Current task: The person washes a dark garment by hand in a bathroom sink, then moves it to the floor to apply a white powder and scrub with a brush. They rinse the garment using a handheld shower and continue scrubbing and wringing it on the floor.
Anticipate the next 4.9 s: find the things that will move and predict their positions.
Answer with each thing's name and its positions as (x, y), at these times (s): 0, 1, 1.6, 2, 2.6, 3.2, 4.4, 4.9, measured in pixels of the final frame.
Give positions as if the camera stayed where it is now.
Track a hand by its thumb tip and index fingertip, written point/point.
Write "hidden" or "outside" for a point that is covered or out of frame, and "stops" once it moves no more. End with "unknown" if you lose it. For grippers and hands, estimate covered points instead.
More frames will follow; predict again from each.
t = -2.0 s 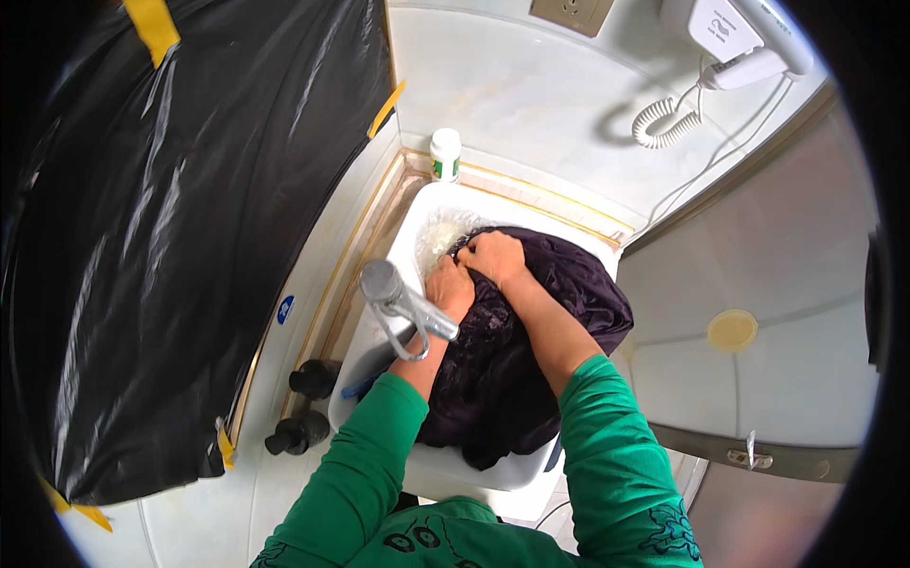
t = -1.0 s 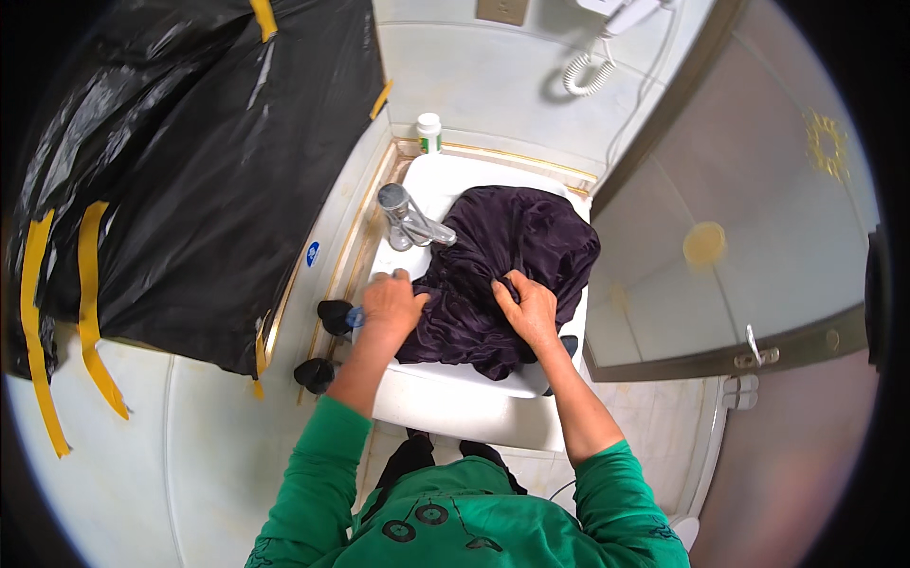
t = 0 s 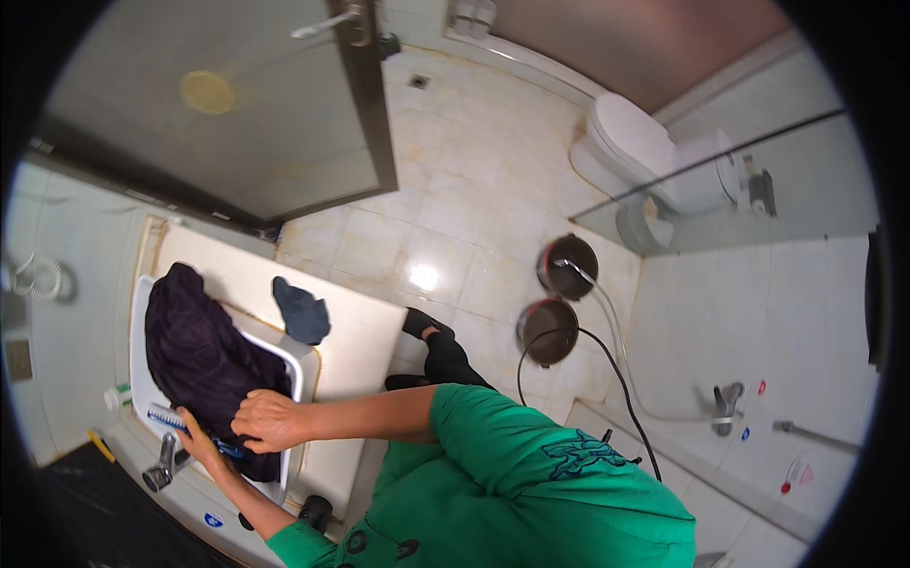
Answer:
dark purple garment: (210, 362) (203, 363) (210, 368) (210, 368) (210, 382) (217, 382) (219, 370) (276, 426)
blue scrub brush: (178, 423) (148, 387) (168, 432) (182, 428) (206, 431) (205, 424) (192, 408) (390, 522)
left hand: (179, 408)/(176, 406) (163, 385)/(171, 384) (180, 408)/(189, 407) (196, 420)/(185, 423) (219, 420)/(214, 433) (225, 413)/(219, 428) (225, 399)/(201, 408) (366, 480)/(361, 502)
right hand: (249, 446)/(247, 432) (233, 456)/(227, 441) (255, 443)/(246, 435) (273, 441)/(260, 432) (185, 348)/(168, 291) (196, 337)/(198, 334) (267, 312)/(252, 314) (353, 369)/(319, 383)

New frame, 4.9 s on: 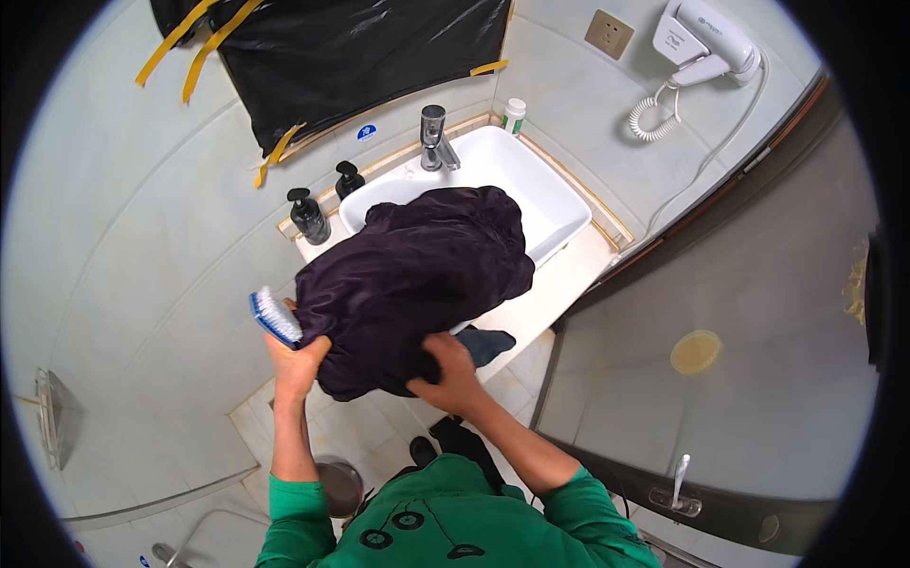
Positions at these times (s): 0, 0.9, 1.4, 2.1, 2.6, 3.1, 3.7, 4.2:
dark purple garment: (409, 288) (425, 281) (438, 260) (442, 254) (398, 300) (389, 302) (390, 293) (368, 324)
blue scrub brush: (279, 321) (299, 268) (421, 249) (374, 291) (319, 340) (301, 322) (305, 335) (304, 441)
left hand: (324, 332)/(309, 313) (332, 281)/(324, 270) (414, 268)/(364, 241) (377, 303)/(348, 303) (336, 322)/(341, 316) (335, 302)/(301, 309) (333, 313)/(322, 321) (305, 416)/(315, 399)
right hand: (414, 379)/(420, 346) (535, 222)/(532, 221) (501, 207)/(491, 217) (464, 197)/(453, 205) (344, 291)/(360, 261) (412, 235)/(421, 216) (421, 247)/(404, 235) (320, 333)/(310, 340)

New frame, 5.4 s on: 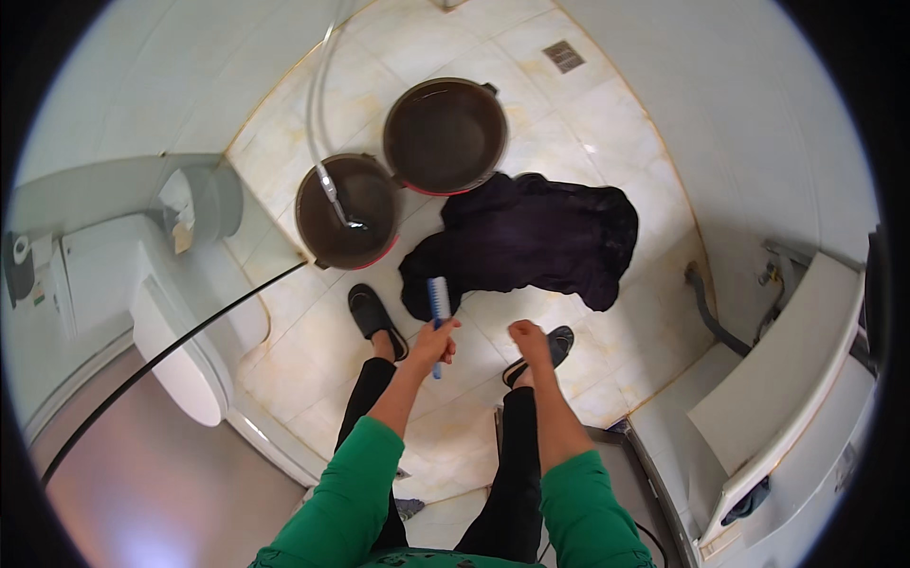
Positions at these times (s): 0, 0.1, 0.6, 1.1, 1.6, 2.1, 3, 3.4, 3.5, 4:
dark purple garment: (526, 241) (526, 241) (526, 241) (513, 256) (501, 256) stops
blue scrub brush: (438, 312) (438, 307) (403, 344) (393, 334) (398, 326) (387, 322) (372, 311) stops
brown bucket with red rim: (348, 212) (348, 212) (348, 212) (348, 212) (348, 212) (348, 212) (339, 201) (325, 174) (324, 167) (322, 157)
left hand: (449, 319)/(452, 323) (450, 322)/(445, 324) (416, 361)/(411, 361) (407, 348)/(405, 347) (410, 345)/(406, 341) (400, 334)/(398, 334) (385, 324)/(386, 322) stops
right hand: (502, 326)/(504, 324) (505, 319)/(506, 318) (514, 268)/(511, 218) (439, 344)/(445, 325) (447, 321)/(450, 312) (414, 253)/(430, 242) (388, 240)/(389, 226) (376, 203)/(378, 191) (376, 192)/(378, 180) (425, 188)/(426, 188)

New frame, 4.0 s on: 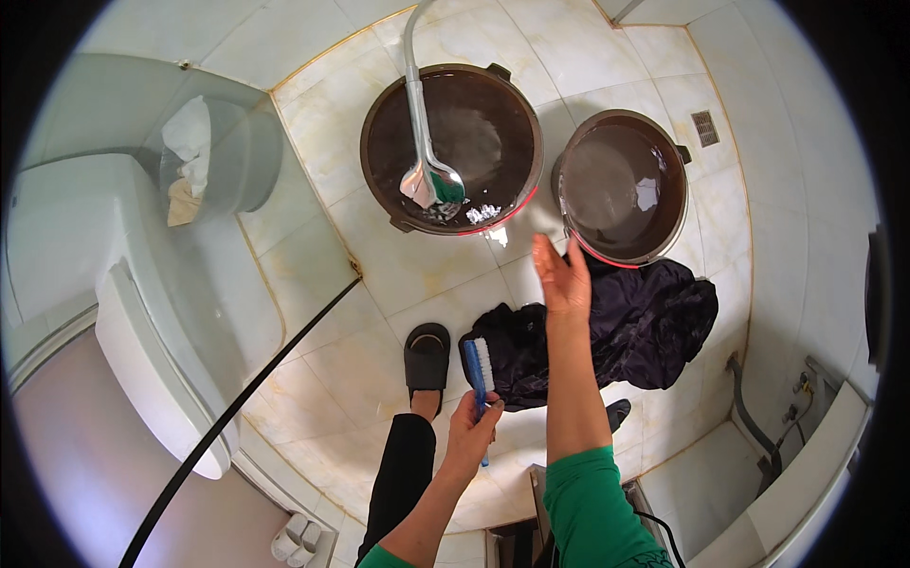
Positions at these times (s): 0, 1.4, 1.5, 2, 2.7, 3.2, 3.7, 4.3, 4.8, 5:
dark purple garment: (609, 329) (596, 328) (608, 332) (598, 336) (576, 328) (553, 353) (541, 369) (525, 338) (506, 321) (506, 321)
blue scrub brush: (478, 378) (497, 400) (495, 400) (446, 378) (488, 330) (480, 484) (514, 538) (473, 471) (486, 430) (473, 430)
left hand: (501, 405)/(498, 399) (516, 423)/(512, 416) (512, 423)/(509, 416) (471, 383)/(461, 380) (503, 360)/(485, 344) (489, 505)/(479, 490) (513, 567)/(510, 552) (493, 493)/(487, 487) (498, 452)/(495, 451) (490, 447)/(486, 450)
right hand: (570, 236)/(558, 231) (604, 299)/(614, 294) (576, 308)/(585, 300) (555, 345)/(581, 316) (572, 384)/(569, 370) (513, 486)/(517, 461) (577, 345)/(584, 335) (437, 354)/(454, 308) (548, 315)/(583, 290) (517, 297)/(551, 271)

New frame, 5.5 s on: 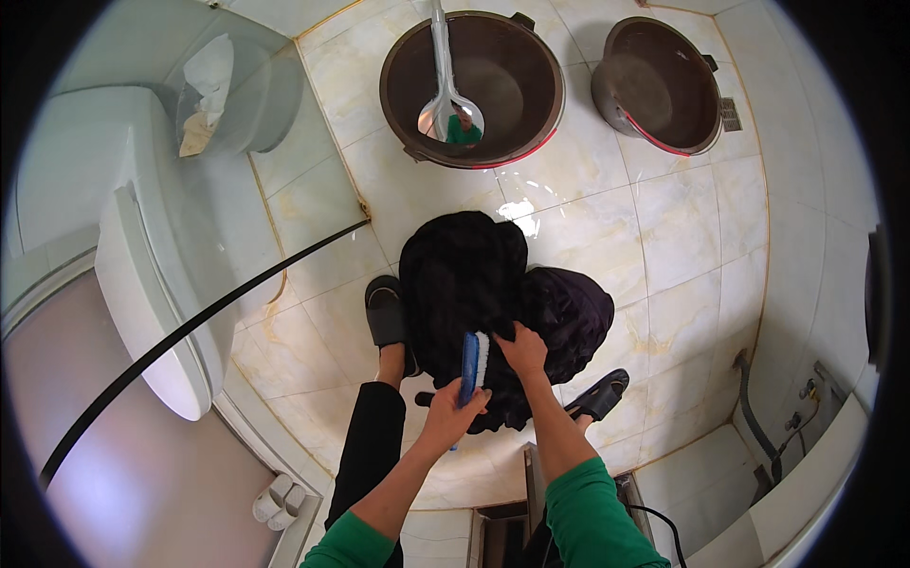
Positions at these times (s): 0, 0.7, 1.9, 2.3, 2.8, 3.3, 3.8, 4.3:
blue scrub brush: (472, 369) (463, 361) (759, 479) (798, 523) (794, 515) (790, 522) (721, 566) (459, 553)
white bottle with green label: hidden hidden hidden hidden (773, 554) hidden hidden outside
left hand: (486, 393)/(480, 397) (483, 381)/(476, 386) (736, 504)/(731, 494) (782, 537)/(782, 533) (782, 526)/(781, 525) (776, 537)/(778, 530) outside outside/(448, 567)
right hand: (497, 333)/(514, 322) (551, 300)/(559, 277) unknown

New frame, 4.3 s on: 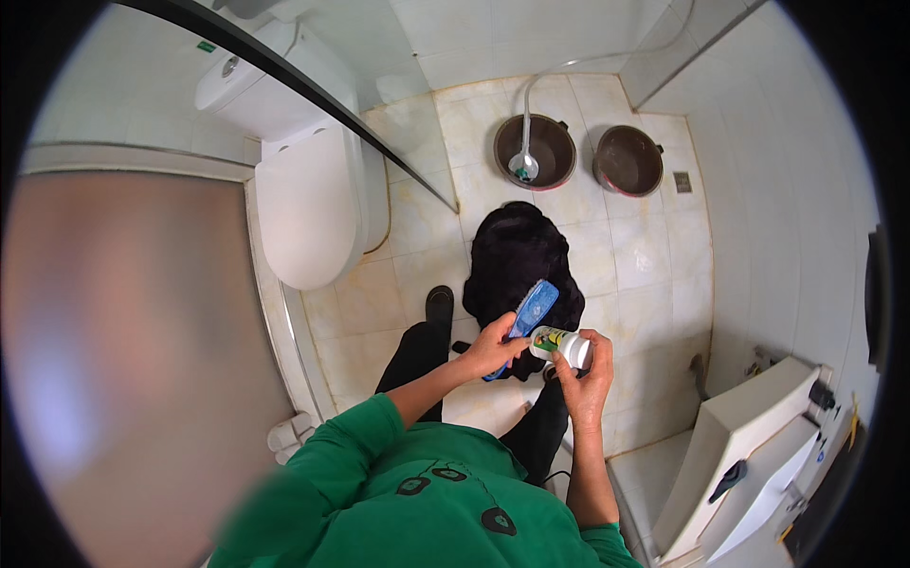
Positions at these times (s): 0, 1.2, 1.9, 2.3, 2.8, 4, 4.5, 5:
blue scrub brush: (529, 314) (422, 360) (308, 301) (313, 299) (295, 295) (184, 103) (349, 252) (421, 339)
white bottle with green label: (560, 346) (468, 431) (315, 292) (310, 276) (314, 289) (336, 271) (354, 273) (453, 366)
white toilet lid: (307, 210) (307, 210) (323, 213) (332, 218) (321, 214) (260, 101) stops
left hand: (531, 342)/(518, 337) (436, 386)/(426, 378) (313, 291)/(328, 295) (320, 287)/(334, 292) (306, 288)/(312, 294) (204, 94)/(203, 106) (345, 269)/(342, 270) (402, 349)/(411, 344)
right hand: (559, 357)/(585, 335) (464, 430)/(487, 417) (325, 309)/(333, 285) (321, 293)/(329, 269) (324, 307)/(331, 280) (343, 287)/(353, 263) (358, 288)/(377, 268) (445, 369)/(471, 362)

